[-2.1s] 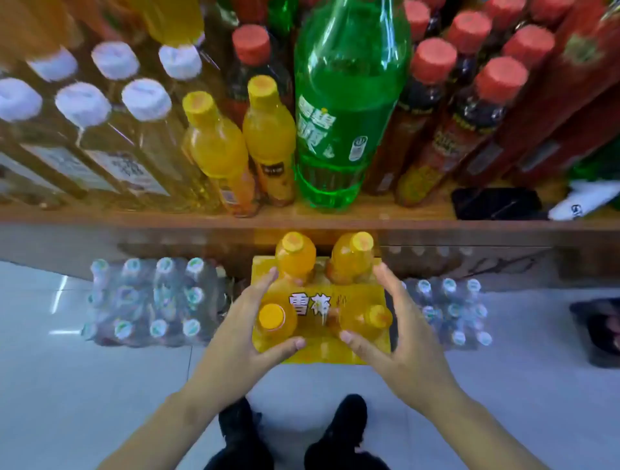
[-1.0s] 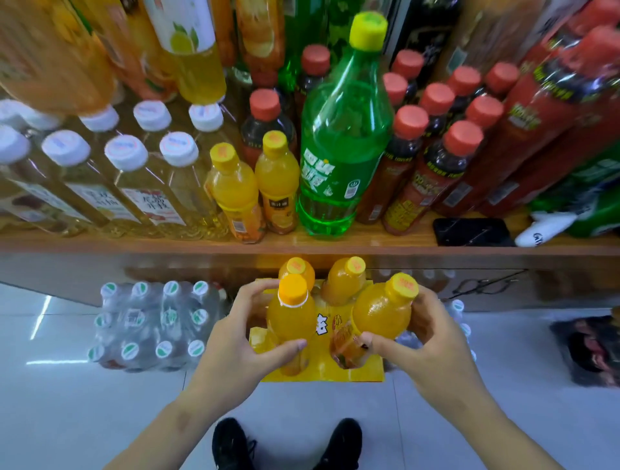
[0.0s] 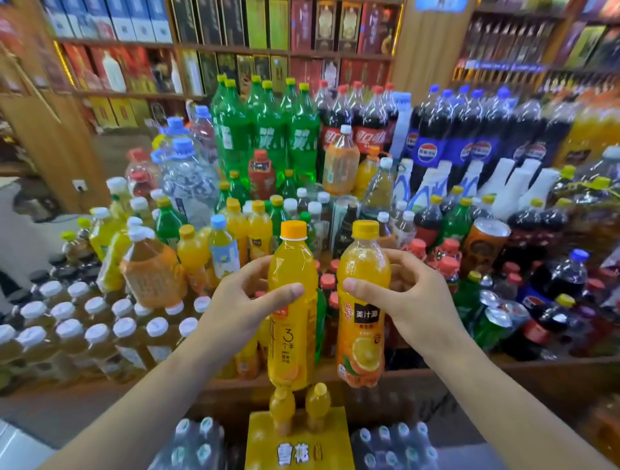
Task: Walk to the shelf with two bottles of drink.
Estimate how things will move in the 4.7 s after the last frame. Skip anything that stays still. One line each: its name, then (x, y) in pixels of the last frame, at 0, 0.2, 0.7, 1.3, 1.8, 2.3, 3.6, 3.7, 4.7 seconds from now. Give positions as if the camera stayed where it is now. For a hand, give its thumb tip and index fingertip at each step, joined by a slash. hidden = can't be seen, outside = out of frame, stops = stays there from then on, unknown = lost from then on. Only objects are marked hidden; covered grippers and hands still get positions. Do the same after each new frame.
orange drink bottle with orange cap and yellow label: (292, 308) (288, 285) (261, 273) (178, 296) outside hidden hidden hidden hidden
Minute Maid orange bottle with yellow cap: (363, 305) (361, 283) (337, 256) (254, 262) (15, 316) outside hidden hidden hidden
left hand: (298, 287)/(297, 261) (299, 266)/(288, 233) (274, 242)/(253, 219) (193, 267)/(160, 218) outside unknown
right hand: (351, 286)/(365, 255) (349, 260)/(362, 229) (325, 235)/(336, 205) (237, 249)/(249, 205) outside/(28, 247) outside unknown

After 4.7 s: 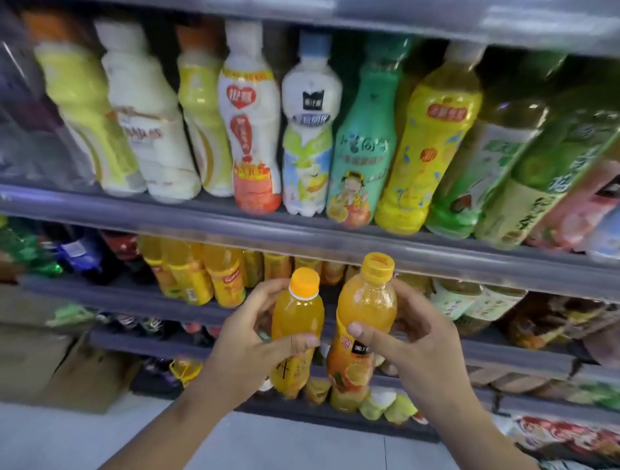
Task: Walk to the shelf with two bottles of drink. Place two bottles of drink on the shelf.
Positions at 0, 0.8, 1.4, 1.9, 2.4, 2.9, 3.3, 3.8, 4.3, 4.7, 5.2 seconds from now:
orange drink bottle with orange cap and yellow label: (295, 334) (271, 312) (269, 289) (271, 277) (272, 277) (273, 277) (267, 274) (261, 275) stops
Minute Maid orange bottle with yellow cap: (361, 328) (318, 320) (313, 294) (307, 282) (308, 282) (320, 283) (315, 280) (307, 281) (306, 281) (294, 278) (293, 277)
left hand: (321, 337)/(298, 278) (289, 302)/(276, 268) (287, 269)/(266, 239) (288, 272)/(271, 236) (286, 269)/(270, 234) (290, 275)/(279, 241) (281, 274)/(271, 242) (275, 272)/(261, 242) (275, 270)/(258, 241) (273, 269)/(255, 242) (270, 268)/(248, 246)
right hand: (353, 333)/(372, 279) (314, 310)/(324, 281) (309, 272)/(319, 261) (300, 277)/(312, 256) (300, 276)/(313, 254) (312, 287)/(328, 257) (306, 284)/(323, 256) (301, 283)/(319, 253) (301, 281)/(325, 250) (288, 277)/(312, 250) (289, 285)/(311, 249)

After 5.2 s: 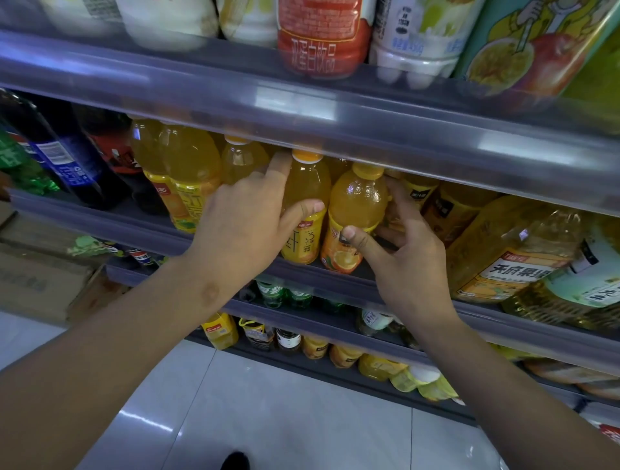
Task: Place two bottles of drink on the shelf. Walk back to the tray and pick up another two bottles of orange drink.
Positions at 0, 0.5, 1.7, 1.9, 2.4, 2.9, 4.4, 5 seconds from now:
left hand: (322, 197)/(288, 162) (315, 195)/(288, 157) (309, 198)/(276, 159) (306, 214)/(293, 207) (442, 314)/(440, 208) unknown
right hand: (347, 227)/(385, 176) (342, 225)/(383, 177) (337, 234)/(365, 234) (352, 241)/(375, 212) (560, 321)/(610, 211) unknown

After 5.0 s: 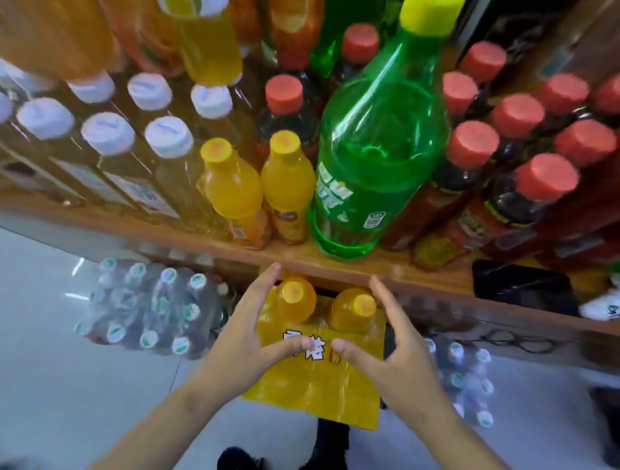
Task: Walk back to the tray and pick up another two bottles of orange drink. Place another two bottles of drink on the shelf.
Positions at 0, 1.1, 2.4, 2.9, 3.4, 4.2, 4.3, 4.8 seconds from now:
Minute Maid orange bottle with yellow cap: (294, 300) (283, 322) hidden hidden hidden hidden hidden hidden
left hand: (315, 345)/(285, 264) (294, 333)/(271, 270) unknown
right hand: (334, 351)/(373, 270) (356, 341)/(391, 275) unknown

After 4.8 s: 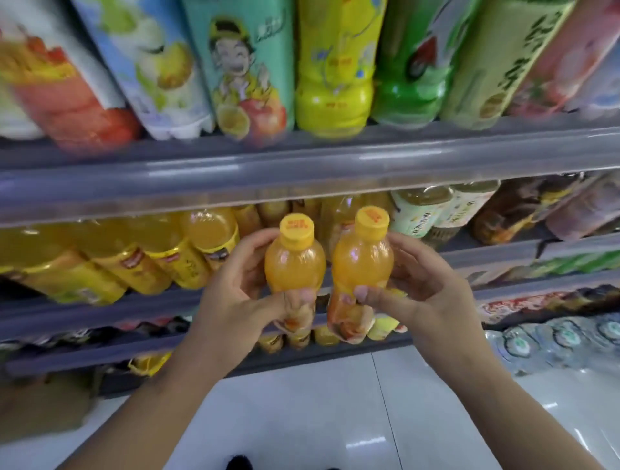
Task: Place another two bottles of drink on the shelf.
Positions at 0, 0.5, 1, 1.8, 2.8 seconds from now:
Minute Maid orange bottle with yellow cap: (294, 274) (265, 248) (254, 231) (257, 228) (260, 226)
Minute Maid orange bottle with yellow cap: (360, 274) (322, 248) (305, 223) stops
left hand: (314, 299)/(291, 232) (289, 246)/(252, 200) (263, 222)/(238, 187) (266, 232)/(240, 213) (263, 225)/(242, 212)
right hand: (354, 295)/(377, 232) (318, 248)/(336, 206) (299, 230)/(324, 192) (303, 238)/(331, 196) (305, 217)/(328, 178)

